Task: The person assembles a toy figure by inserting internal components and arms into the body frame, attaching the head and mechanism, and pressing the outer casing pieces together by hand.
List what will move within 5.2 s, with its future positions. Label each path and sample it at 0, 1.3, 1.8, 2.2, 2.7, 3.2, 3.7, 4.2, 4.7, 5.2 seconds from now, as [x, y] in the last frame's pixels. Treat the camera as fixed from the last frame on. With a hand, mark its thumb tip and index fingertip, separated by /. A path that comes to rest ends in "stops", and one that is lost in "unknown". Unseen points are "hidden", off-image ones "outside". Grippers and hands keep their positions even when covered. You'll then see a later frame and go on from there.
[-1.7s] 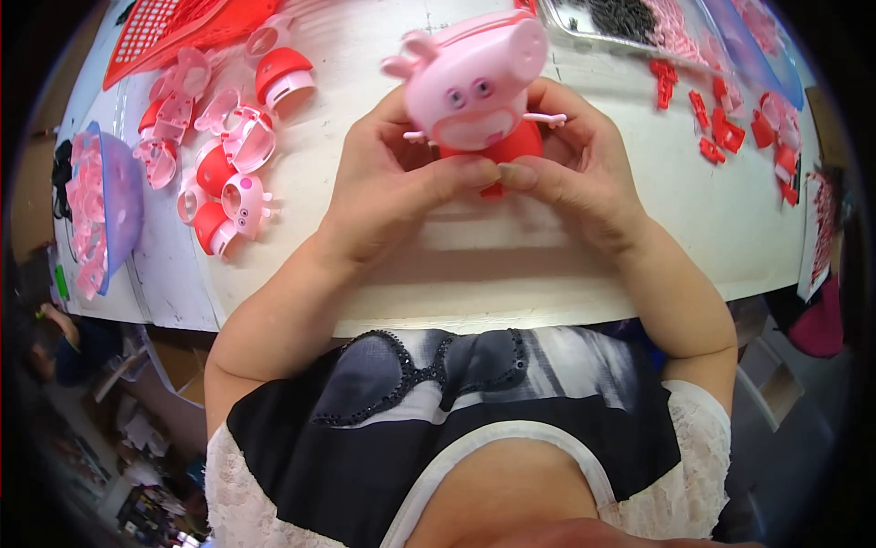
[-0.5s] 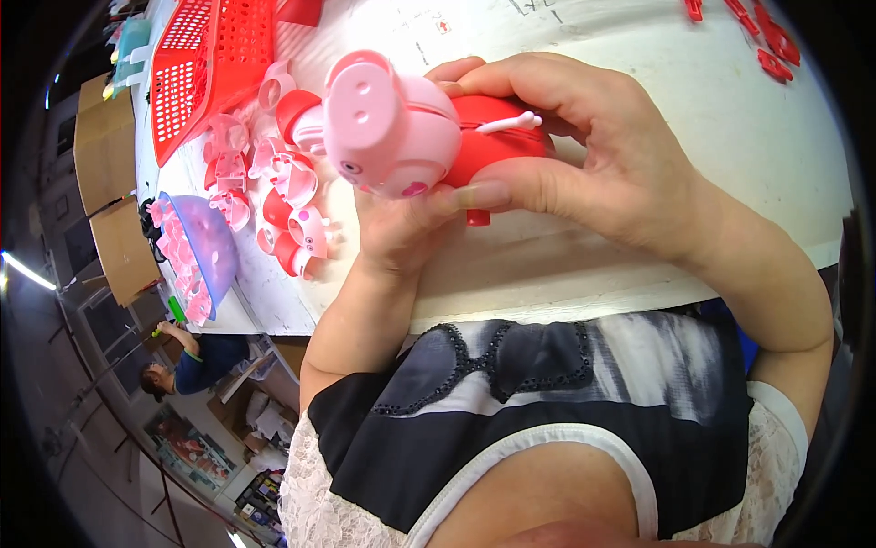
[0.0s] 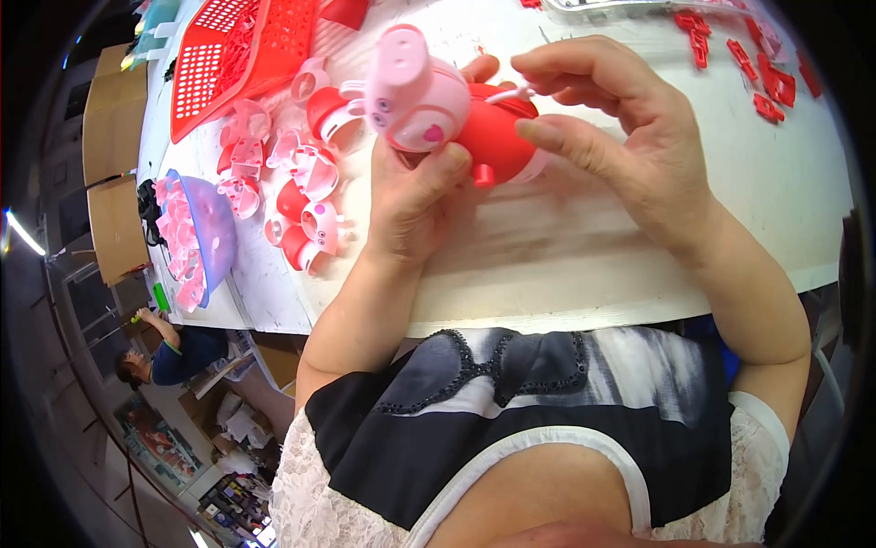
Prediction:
pink pig toy figure with red dress: [458, 116] [482, 59] [501, 72] [503, 89] [504, 74] [499, 81] [487, 95] [431, 99] [453, 132] [444, 139]
left hand: [468, 155]/[464, 69] [468, 123]/[472, 60] [509, 135]/[494, 67] [517, 148]/[515, 90] [484, 102]/[512, 87] [483, 107]/[517, 86] [507, 136]/[517, 94] [471, 135]/[460, 66] [485, 191]/[475, 71] [463, 192]/[471, 78]
right hand: [540, 138]/[520, 74] [534, 112]/[514, 67] [533, 154]/[533, 60] [535, 168]/[532, 75] [549, 92]/[523, 72] [538, 140]/[524, 47] [570, 132]/[503, 75] [552, 147]/[519, 37] [522, 208]/[506, 95] [528, 199]/[510, 97]

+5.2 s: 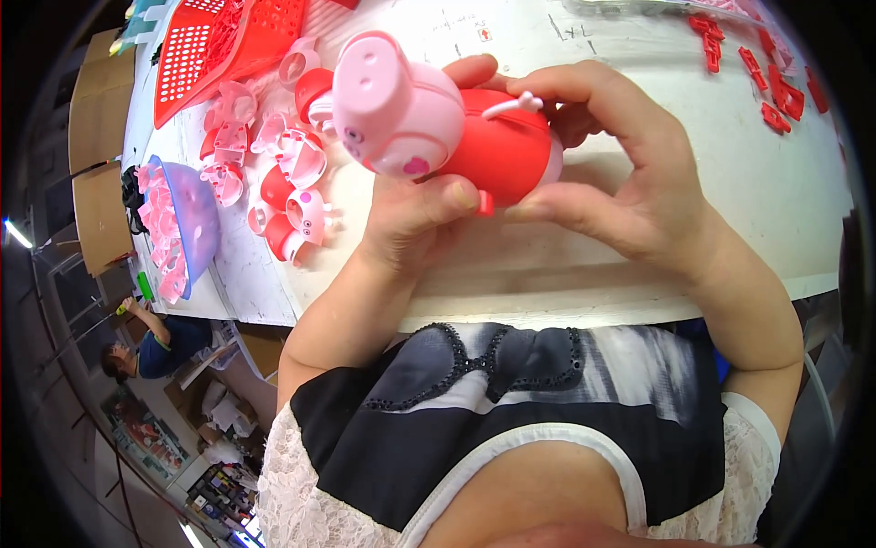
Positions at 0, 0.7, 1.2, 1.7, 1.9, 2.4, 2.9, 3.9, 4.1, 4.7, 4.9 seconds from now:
pink pig toy figure with red dress: [449, 126] [474, 135] [469, 136] [474, 145] [469, 147] [484, 117] [484, 56] [523, 106] [521, 138] [502, 134] [486, 109]
left hand: [471, 186]/[478, 63] [505, 187]/[513, 97] [496, 195]/[507, 85] [505, 207]/[527, 106] [503, 204]/[530, 96] [505, 176]/[508, 70] [484, 126]/[464, 48] [502, 149]/[470, 56] [513, 173]/[486, 71] [486, 159]/[464, 52] [390, 103]/[412, 31]
right hand: [534, 195]/[523, 86] [562, 145]/[554, 116] [518, 237]/[501, 101] [508, 242]/[492, 128] [508, 235]/[491, 133] [514, 187]/[504, 107] [529, 107]/[517, 64] [561, 112]/[548, 42] [544, 154]/[531, 71] [538, 143]/[510, 69] [574, 75]/[516, 70]

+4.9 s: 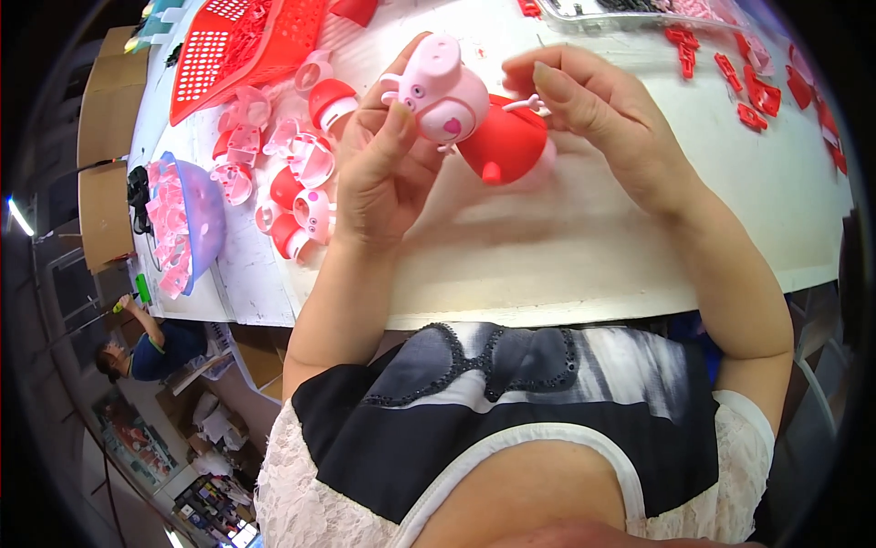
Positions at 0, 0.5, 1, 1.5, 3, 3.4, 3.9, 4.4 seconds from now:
pink pig toy figure with red dress: [475, 116] [497, 107] [497, 79] [541, 114] [542, 82] [540, 87] [526, 111] [530, 126]
left hand: [393, 108]/[413, 49] [428, 97]/[426, 44] [534, 170]/[456, 67] [533, 184]/[502, 88] [533, 148]/[493, 70] [528, 157]/[482, 66] [522, 152]/[491, 81] [521, 165]/[505, 94]
right hand: [546, 80]/[501, 82] [510, 142]/[489, 128] [533, 99]/[490, 104] [539, 149]/[534, 70] [532, 107]/[518, 60] [532, 137]/[511, 59] [557, 131]/[541, 50] [542, 151]/[535, 92]

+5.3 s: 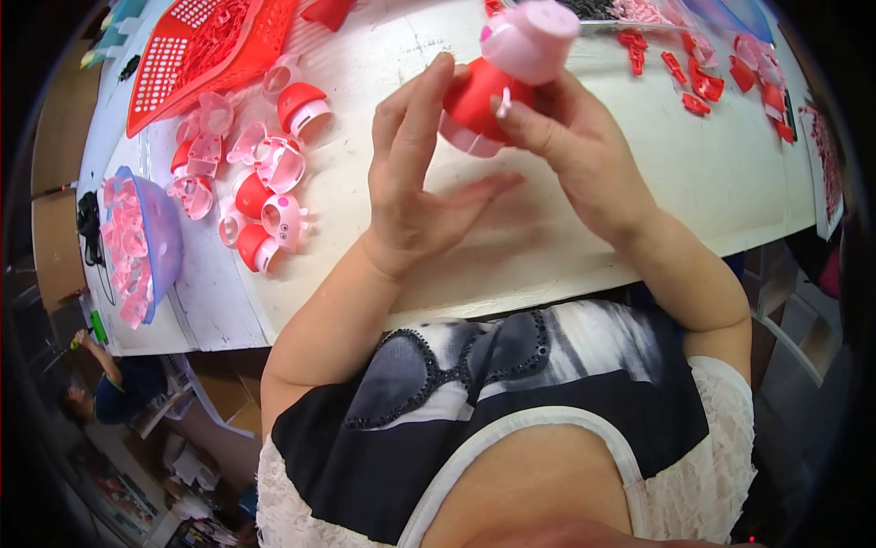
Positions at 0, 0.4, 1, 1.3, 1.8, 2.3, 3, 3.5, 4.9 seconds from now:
pink pig toy figure with red dress: [506, 75] [490, 119] [455, 118] [457, 129] [451, 118] [448, 122] [445, 135] [450, 148] [469, 94]
left hand: [501, 164]/[432, 54] [475, 150]/[483, 81] [477, 149]/[461, 82] [478, 159]/[482, 96] [465, 126]/[477, 94] [469, 170]/[476, 79] [475, 199]/[470, 75] [482, 202]/[489, 105] [460, 124]/[473, 85]
right hand: [515, 104]/[493, 68] [534, 109]/[488, 117] [492, 169]/[490, 99] [486, 183]/[477, 112] [479, 159]/[466, 129] [486, 195]/[498, 104] [498, 195]/[490, 113] [496, 201]/[491, 126] [498, 152]/[511, 73]

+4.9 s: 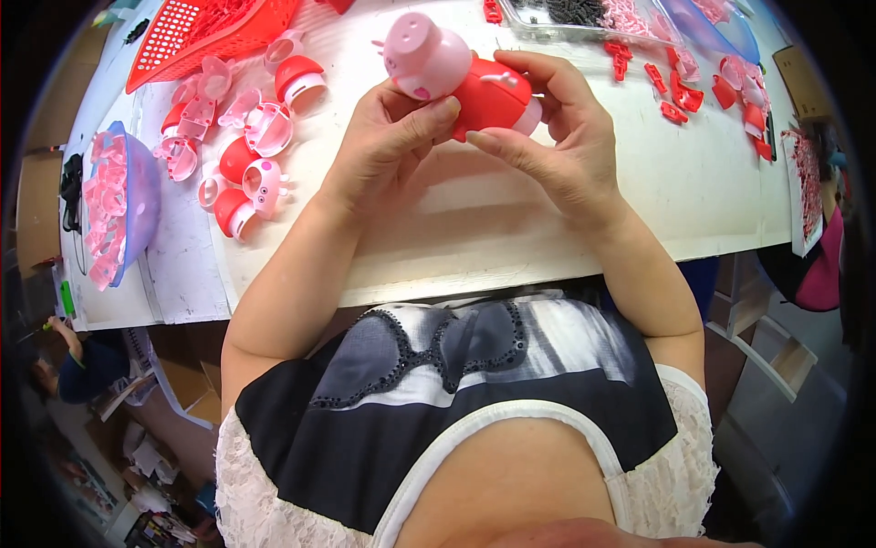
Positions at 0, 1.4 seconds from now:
pink pig toy figure with red dress: [461, 79] [540, 170]
left hand: [449, 104]/[466, 74] [529, 199]/[538, 126]
right hand: [482, 135]/[504, 64] [572, 189]/[580, 146]

